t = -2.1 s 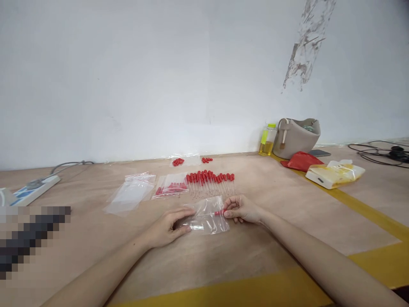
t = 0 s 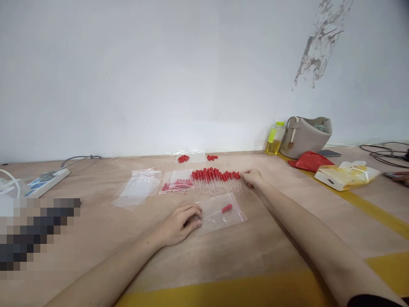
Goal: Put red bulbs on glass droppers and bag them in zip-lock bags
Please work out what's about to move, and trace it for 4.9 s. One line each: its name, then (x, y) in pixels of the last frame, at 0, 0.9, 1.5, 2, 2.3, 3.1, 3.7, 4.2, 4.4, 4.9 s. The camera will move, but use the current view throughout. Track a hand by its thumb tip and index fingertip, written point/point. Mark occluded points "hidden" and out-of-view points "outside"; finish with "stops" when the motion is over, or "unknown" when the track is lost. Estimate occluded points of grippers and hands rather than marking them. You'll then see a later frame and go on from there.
glass dropper with red bulb: (242, 181) (242, 189) (243, 197) (226, 209) (219, 212) stops
glass dropper with red bulb: hidden (238, 182) (238, 182) (238, 182) (238, 182) (236, 190) (235, 199) (219, 211) (215, 208) (215, 208)
left hand: (201, 222)/(204, 221) (200, 222)/(209, 215) (199, 222)/(208, 215) (200, 222)/(207, 209) (200, 222)/(209, 213) (200, 224)/(208, 216) (201, 223)/(208, 211) (201, 223)/(208, 211) (201, 224)/(210, 214) (201, 224)/(212, 214)

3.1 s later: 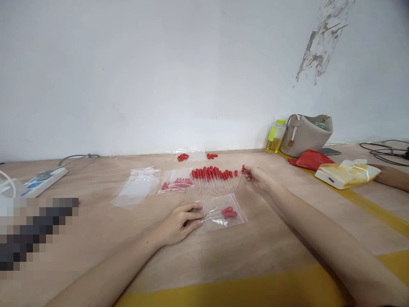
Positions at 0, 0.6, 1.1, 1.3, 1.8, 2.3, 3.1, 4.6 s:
glass dropper with red bulb: (237, 188) (236, 199) (220, 211) (214, 208) stops
glass dropper with red bulb: (235, 180) (235, 180) (235, 180) (235, 180) (233, 179) (249, 186) (243, 192) (215, 209)

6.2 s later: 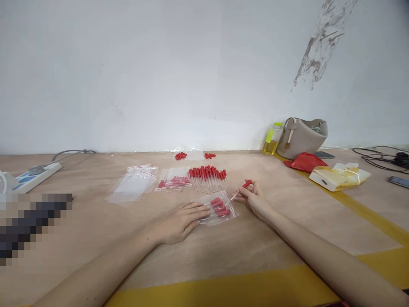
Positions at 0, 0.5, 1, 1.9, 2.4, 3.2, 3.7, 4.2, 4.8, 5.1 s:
clear zip-lock bag: (213, 209) (211, 209) (211, 209) (213, 209) (220, 215) (244, 178) (239, 180) stops
clear zip-lock bag: hidden hidden hidden hidden hidden (136, 180) (139, 178) (200, 209) (202, 210) (203, 211)
glass dropper with red bulb: (240, 191) (237, 192) (232, 196) (216, 207) hidden hidden hidden hidden hidden hidden
left hand: (201, 223)/(213, 213) (201, 223)/(213, 213) (200, 223)/(214, 213) (201, 224)/(215, 215) (199, 220)/(210, 213) (144, 186)/(139, 189) (137, 178)/(141, 183) (204, 219)/(205, 206) (196, 223)/(203, 213) (196, 224)/(204, 213)
right hand: (239, 187)/(247, 182) (235, 190)/(245, 187) (239, 189)/(239, 186) (224, 200)/(224, 202) (228, 206)/(224, 205) (250, 178)/(249, 176) (255, 178)/(263, 175) (234, 175)/(232, 176) (223, 178)/(224, 176) (230, 175)/(232, 169)

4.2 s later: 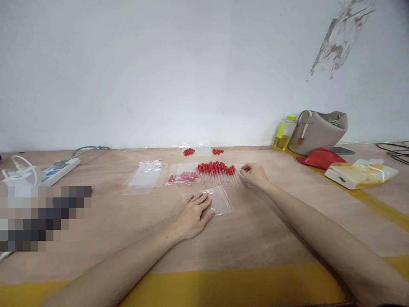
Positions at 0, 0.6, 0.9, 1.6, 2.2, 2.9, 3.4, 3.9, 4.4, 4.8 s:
clear zip-lock bag: (210, 203) (211, 204) (213, 205) (213, 203) (214, 204) (219, 206) stops
glass dropper with red bulb: (235, 175) (234, 175) (240, 174) (229, 200) (214, 208) (223, 212) stops
glass dropper with red bulb: hidden hidden hidden hidden hidden (233, 177) (233, 177) (249, 180) (236, 199) (223, 208)
left hand: (213, 213)/(214, 200) (206, 217)/(213, 207) (206, 218)/(214, 207) (207, 217)/(215, 202) (207, 217)/(215, 204) (206, 216)/(214, 208) (206, 218)/(215, 208) (206, 219)/(215, 208) (208, 220)/(217, 204) (208, 221)/(217, 205)
right hand: (243, 171)/(241, 172) (231, 173)/(233, 171) (239, 171)/(241, 165) (236, 199)/(237, 199) (225, 206)/(218, 209) (239, 175)/(239, 172) (231, 176)/(232, 174) (248, 179)/(247, 167) (244, 193)/(244, 191) (238, 207)/(232, 202)

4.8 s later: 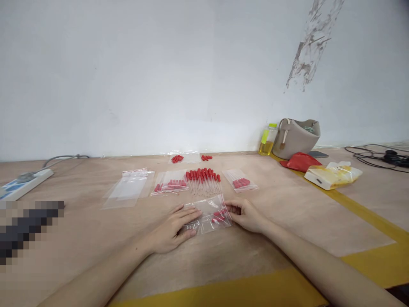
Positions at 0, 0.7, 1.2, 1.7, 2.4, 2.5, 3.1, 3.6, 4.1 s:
glass dropper with red bulb: (219, 184) (220, 184) (231, 178) (233, 195) (219, 204) (217, 206) (208, 213) stops
glass dropper with red bulb: hidden hidden hidden hidden hidden hidden (217, 183) (217, 183) (226, 180)
right hand: (226, 214)/(220, 209) (216, 180)/(217, 179) (230, 172)/(229, 174) (235, 191)/(240, 188) (224, 202)/(224, 200) (221, 205)/(223, 205) (221, 207)/(222, 210) (223, 181)/(224, 178) (222, 178)/(224, 174)

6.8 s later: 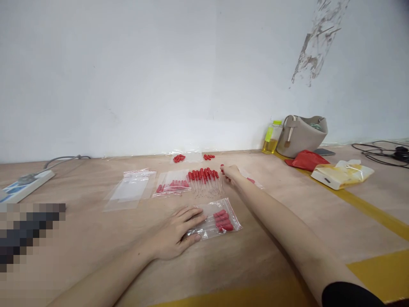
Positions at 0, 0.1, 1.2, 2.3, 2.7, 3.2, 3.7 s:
clear zip-lock bag: (213, 219) (214, 219) (213, 218) (210, 217) (216, 221) (241, 181) (238, 179)
glass dropper with red bulb: (226, 173) (226, 173) (224, 207) (214, 213) hidden hidden hidden
left hand: (198, 237)/(208, 217) (198, 237)/(208, 217) (199, 236)/(206, 212) (200, 235)/(209, 215) (200, 237)/(210, 216) (165, 193)/(164, 183) (138, 194)/(133, 195)

